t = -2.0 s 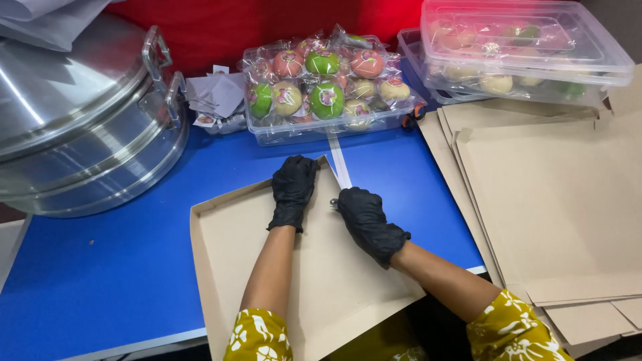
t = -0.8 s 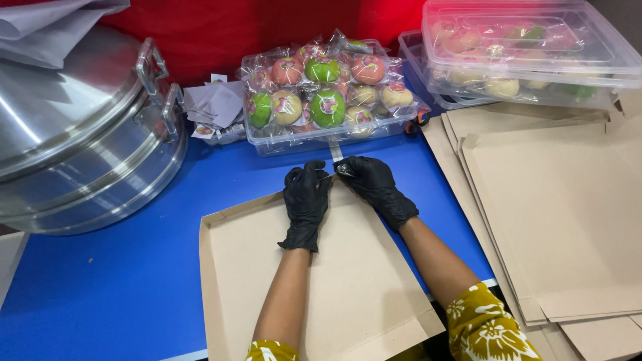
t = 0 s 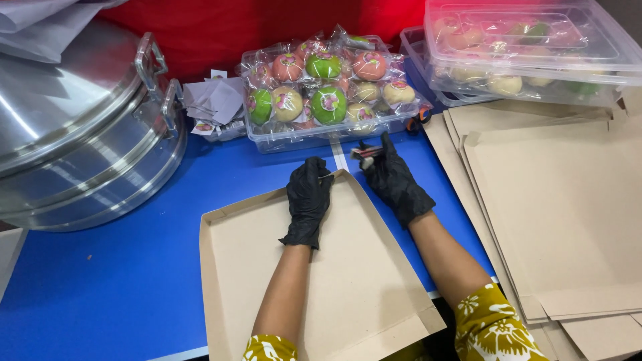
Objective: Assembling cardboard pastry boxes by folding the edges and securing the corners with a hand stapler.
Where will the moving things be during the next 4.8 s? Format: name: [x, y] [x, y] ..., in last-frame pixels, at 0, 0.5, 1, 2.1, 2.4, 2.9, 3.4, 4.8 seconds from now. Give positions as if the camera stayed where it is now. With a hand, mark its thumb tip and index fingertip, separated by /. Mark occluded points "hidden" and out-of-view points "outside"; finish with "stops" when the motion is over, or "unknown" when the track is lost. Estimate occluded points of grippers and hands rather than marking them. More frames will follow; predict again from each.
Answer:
brown cardboard box tray: [315, 281] [316, 283] [317, 282] [316, 285] [317, 286] [317, 287] [313, 287] [306, 292]
small metal hand stapler: [367, 153] [351, 159] [347, 160] [345, 160] [345, 159] [345, 159] [376, 142] [342, 180]
left hand: [330, 176]/[323, 166] [329, 177]/[323, 165] [331, 178]/[324, 166] [341, 176]/[330, 153] [344, 177]/[330, 150] [330, 180]/[328, 157] [320, 181]/[320, 159] [319, 182]/[314, 166]
right hand: [379, 141]/[364, 147] [337, 170]/[335, 159] [333, 177]/[332, 168] [334, 174]/[331, 164] [332, 175]/[331, 168] [335, 179]/[329, 163] [364, 141]/[360, 130] [337, 187]/[339, 177]

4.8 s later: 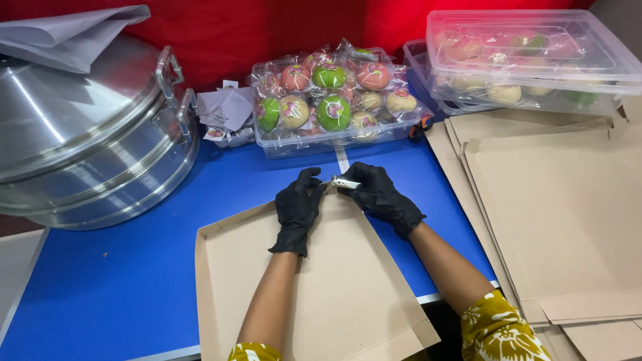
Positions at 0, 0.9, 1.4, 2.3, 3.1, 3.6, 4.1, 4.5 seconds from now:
brown cardboard box tray: [309, 292] [308, 298] [325, 290] stops
small metal hand stapler: [345, 183] [360, 188] [385, 156] [360, 167] stops
left hand: [323, 186]/[318, 170] [346, 195]/[341, 193] [340, 186]/[334, 177] [344, 186]/[337, 179] [345, 187]/[339, 181] [360, 187]/[347, 169] [352, 186]/[342, 172] [351, 188]/[344, 169]
right hand: [340, 190]/[342, 181] [353, 192]/[356, 184] [363, 174]/[369, 157] [343, 184]/[346, 179] [344, 182]/[349, 179] stops

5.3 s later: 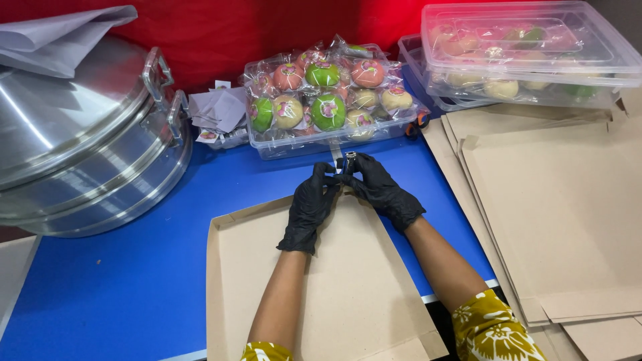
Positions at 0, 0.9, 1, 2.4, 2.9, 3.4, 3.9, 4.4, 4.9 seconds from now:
brown cardboard box tray: [319, 292] [318, 291] [317, 291] [322, 258] [304, 287] [307, 282] [310, 295] [346, 266] [364, 259]
small metal hand stapler: [349, 162] [385, 145] [386, 146] [373, 165] [352, 183] [355, 176] [336, 177] [296, 177] [298, 192]
left hand: [338, 187]/[335, 171] [335, 188]/[334, 163] [330, 187]/[332, 162] [207, 212]/[198, 228] [311, 168]/[307, 156] [311, 173]/[309, 160] [308, 183]/[310, 175] [281, 182]/[278, 168] [287, 189]/[282, 183]
right hand: [338, 176]/[347, 176] [370, 138]/[369, 144] [377, 136]/[371, 147] [359, 191]/[364, 177] [341, 206]/[344, 193] [343, 200]/[346, 190] [331, 198]/[331, 183] [308, 185]/[295, 171] [304, 197]/[289, 170]

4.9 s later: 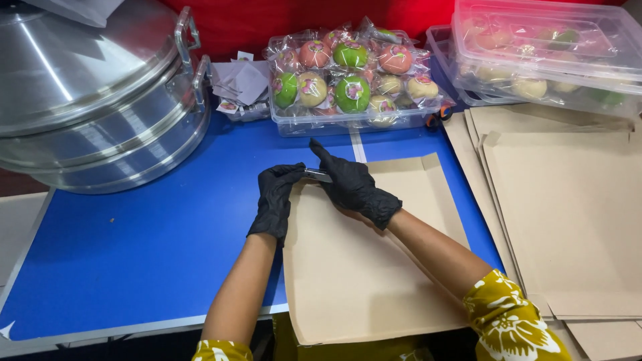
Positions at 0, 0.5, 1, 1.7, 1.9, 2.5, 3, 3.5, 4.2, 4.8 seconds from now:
brown cardboard box tray: [376, 248] [384, 254] [390, 253] [395, 252] [395, 252] [395, 250] [396, 251] stops
small metal hand stapler: [318, 175] [320, 170] [325, 167] [361, 146] [347, 156] [334, 158] [327, 161] [329, 160] [322, 165] [327, 162]
left hand: [304, 172]/[299, 165] [314, 175]/[309, 170] [315, 172]/[312, 167] [317, 172]/[311, 172] [313, 172]/[310, 168] [312, 172]/[303, 160] [313, 175]/[304, 167] [316, 176]/[306, 159] [326, 184]/[313, 158] [320, 184]/[310, 161]
right hand: [323, 181]/[312, 152] [316, 181]/[315, 130] [322, 176]/[321, 134] [350, 151]/[346, 139] [339, 146]/[333, 147] [320, 170]/[322, 165] [313, 173]/[317, 169] [312, 173]/[317, 169] [309, 175]/[313, 175] [309, 178]/[315, 175]

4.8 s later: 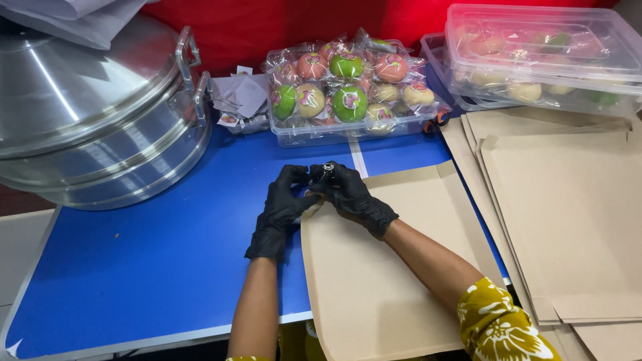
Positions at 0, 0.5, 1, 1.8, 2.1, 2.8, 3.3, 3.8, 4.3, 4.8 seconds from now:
brown cardboard box tray: [399, 262] [400, 262] [393, 259] [364, 267] [358, 280] [354, 264] [366, 273] [361, 276] [295, 277] [305, 284]
small metal hand stapler: [325, 171] [326, 170] [347, 153] [405, 157] [380, 181] [375, 162] [344, 203] [361, 202] [378, 217] [398, 174]
left hand: [319, 194]/[308, 171] [311, 190]/[305, 173] [301, 189]/[296, 171] [350, 176]/[343, 161] [365, 179]/[361, 178] [303, 172]/[302, 171] [292, 191]/[292, 189] [288, 192]/[286, 188] [317, 178]/[319, 169] [343, 186]/[343, 167]
right hand: [307, 188]/[313, 185] [309, 183]/[317, 177] [333, 153]/[335, 144] [391, 173]/[395, 167] [387, 187]/[380, 178] [370, 173]/[374, 162] [354, 195]/[355, 192] [373, 199]/[373, 197] [378, 225]/[389, 229] [407, 158]/[383, 163]

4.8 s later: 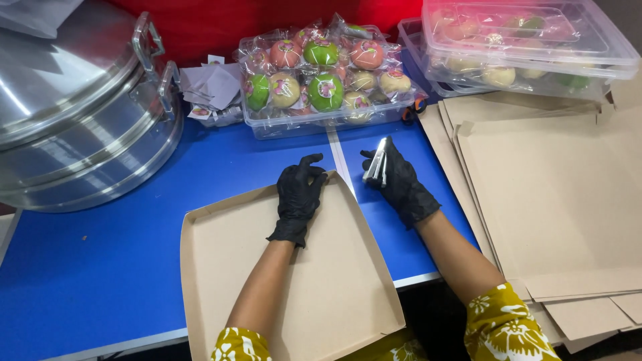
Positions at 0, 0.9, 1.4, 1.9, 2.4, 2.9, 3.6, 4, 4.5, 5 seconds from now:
brown cardboard box tray: [288, 276] [287, 277] [288, 277] [289, 277] [289, 279] [289, 279] [291, 277] [289, 270] [286, 267] [315, 246]
small metal hand stapler: [377, 162] [342, 158] [335, 157] [337, 155] [338, 159] [338, 158] [335, 154] [381, 133] [344, 165] [364, 157]
left hand: [323, 176]/[322, 156] [327, 176]/[315, 157] [326, 178]/[317, 160] [338, 182]/[324, 161] [338, 177]/[327, 166] [325, 176]/[323, 154] [327, 175]/[328, 157] [312, 172]/[314, 151] [192, 221]/[177, 188] [224, 217]/[197, 190]
right hand: [386, 145]/[363, 151] [330, 168]/[329, 163] [325, 170]/[325, 163] [325, 170]/[326, 163] [327, 173]/[326, 165] [326, 172]/[329, 166] [324, 164]/[331, 163] [371, 125]/[370, 124] [332, 186]/[335, 175] [360, 170]/[363, 158]

